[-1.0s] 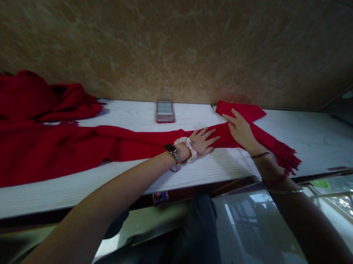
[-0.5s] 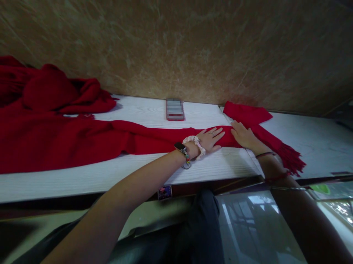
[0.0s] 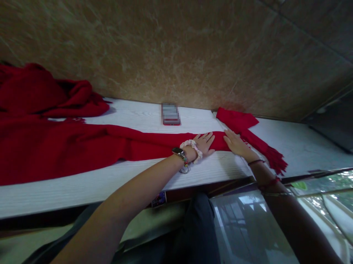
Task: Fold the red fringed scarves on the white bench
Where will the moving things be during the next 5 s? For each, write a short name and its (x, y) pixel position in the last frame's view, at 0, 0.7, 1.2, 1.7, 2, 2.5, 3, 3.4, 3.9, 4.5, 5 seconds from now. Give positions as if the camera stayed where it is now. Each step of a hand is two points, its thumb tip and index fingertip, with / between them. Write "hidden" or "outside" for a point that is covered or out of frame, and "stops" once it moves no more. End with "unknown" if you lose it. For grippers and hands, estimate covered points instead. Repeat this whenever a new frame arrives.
red fringed scarf: (131, 145) (130, 145) (130, 146) (126, 146) (123, 146) (119, 147) (118, 151) (118, 149) (119, 148) (129, 148) (145, 146)
left hand: (214, 151)/(213, 137) (206, 153)/(206, 140) (134, 142)/(137, 127) (122, 139)/(124, 125) (108, 146)/(104, 121) (79, 134)/(85, 130) (75, 160)/(93, 146) (64, 147)/(87, 139) (80, 151)/(102, 141) (125, 151)/(128, 145) (140, 149)/(145, 138)
right hand: (225, 137)/(222, 131) (219, 138)/(219, 131) (157, 144)/(154, 129) (160, 142)/(149, 138) (160, 146)/(149, 141) (166, 142)/(152, 134) (162, 156)/(150, 153) (168, 152)/(153, 152) (165, 156)/(152, 153) (162, 158)/(152, 151) (165, 154)/(155, 150)

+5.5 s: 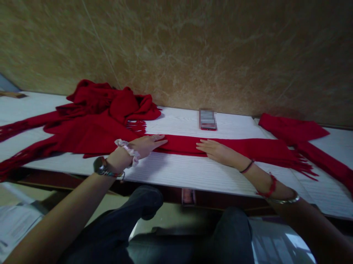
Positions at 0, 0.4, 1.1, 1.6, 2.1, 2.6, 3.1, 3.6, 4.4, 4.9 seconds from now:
red fringed scarf: (172, 144) (169, 145) (185, 146) (187, 146) (162, 142) (160, 141) (160, 140) (164, 142) (190, 145) (169, 143)
left hand: (149, 143)/(166, 140) (149, 151)/(166, 144) (184, 148)/(187, 139) (178, 148)/(183, 139) (192, 151)/(191, 138) (194, 152)/(191, 138) (193, 153)/(191, 139) (214, 151)/(210, 138) (184, 156)/(191, 140) (152, 145)/(161, 142)
right hand: (206, 153)/(195, 150) (207, 154)/(193, 152) (204, 159)/(194, 154) (207, 152)/(203, 140) (212, 151)/(210, 138) (208, 146)/(205, 136) (244, 147)/(241, 139) (255, 142)/(250, 134) (218, 151)/(212, 142) (187, 152)/(180, 145)

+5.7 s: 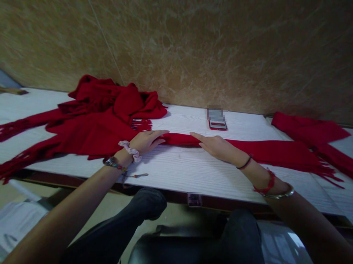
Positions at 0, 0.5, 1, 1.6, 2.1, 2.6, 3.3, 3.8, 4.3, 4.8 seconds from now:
red fringed scarf: (175, 139) (178, 140) (177, 140) (175, 143) (171, 143) (170, 142) (181, 144) (182, 144) (180, 144) (187, 144)
left hand: (164, 140)/(167, 132) (165, 141)/(168, 136) (164, 141)/(164, 141) (146, 145)/(160, 139) (137, 142)/(149, 140) (136, 137)/(149, 132) (172, 141)/(176, 133) (176, 144)/(177, 133) (173, 142)/(173, 131) (183, 141)/(182, 131)
right hand: (200, 145)/(190, 133) (201, 145)/(196, 139) (201, 147)/(194, 140) (201, 155)/(188, 150) (201, 154)/(188, 150) (201, 154)/(188, 150) (198, 158)/(188, 150) (190, 135)/(190, 125) (221, 147)/(217, 137) (197, 149)/(195, 137)

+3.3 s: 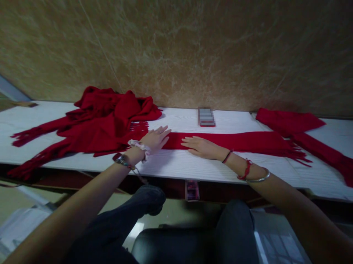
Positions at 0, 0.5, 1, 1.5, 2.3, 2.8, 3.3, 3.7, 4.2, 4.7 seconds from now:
red fringed scarf: (173, 141) (175, 141) (174, 141) (179, 140) (159, 138) (158, 139) (163, 139) stops
left hand: (166, 139)/(169, 132) (170, 141)/(171, 132) (167, 139)/(167, 131) (175, 138)/(175, 129) (182, 141)/(185, 133) (188, 140)/(189, 132) (215, 146)/(215, 137) (219, 149)/(220, 141) (225, 149)/(229, 143) (225, 150)/(229, 142)
right hand: (188, 151)/(180, 146) (181, 132)/(181, 124) (210, 141)/(206, 133) (188, 144)/(187, 134) (215, 142)/(214, 133) (266, 134)/(269, 128) (230, 144)/(229, 135) (248, 147)/(240, 143) stops

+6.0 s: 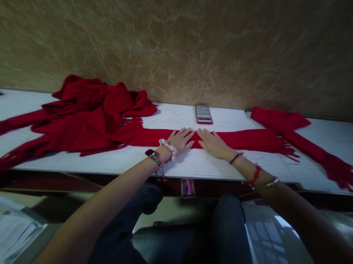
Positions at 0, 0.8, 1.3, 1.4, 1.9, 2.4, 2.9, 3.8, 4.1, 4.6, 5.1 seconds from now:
red fringed scarf: (156, 137) (180, 139) (171, 139) (171, 139) (179, 130) (173, 138) (176, 136) (169, 137) (175, 139) (171, 140) (171, 141)
left hand: (194, 142)/(194, 133) (180, 134)/(183, 128) (185, 126)/(183, 123) (184, 126)/(183, 124) (221, 102)/(220, 108) (266, 129)/(265, 121) (224, 142)/(243, 130) (214, 137)/(224, 133) (243, 140)/(250, 120) (261, 146)/(256, 129) (252, 148)/(260, 134)
right hand: (201, 140)/(197, 131) (194, 148)/(190, 144) (187, 142)/(185, 143) (187, 143)/(185, 144) (240, 111)/(234, 113) (281, 137)/(272, 130) (284, 115)/(275, 107) (277, 136)/(264, 125) (289, 117)/(271, 103) (281, 140)/(268, 127) (287, 141)/(271, 129)

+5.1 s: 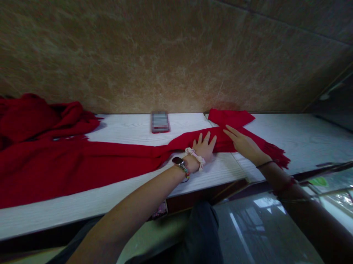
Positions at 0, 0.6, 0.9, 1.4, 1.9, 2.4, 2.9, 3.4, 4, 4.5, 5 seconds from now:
red fringed scarf: (117, 162) (118, 162) (120, 162) (120, 161) (118, 162) (115, 162) (116, 161) (101, 161) (94, 165) stops
left hand: (209, 152)/(214, 137) (206, 149)/(212, 134) (201, 143)/(214, 131) (203, 150)/(216, 141) (220, 143)/(221, 140) unknown
right hand: (236, 140)/(223, 130) (237, 143)/(225, 132) (237, 143)/(224, 134) (236, 144)/(224, 134) (233, 137)/(227, 130) (226, 137)/(224, 129) (221, 139)/(217, 130) (194, 139)/(192, 130) (184, 141)/(181, 132) (195, 131)/(190, 120) (201, 131)/(196, 120)

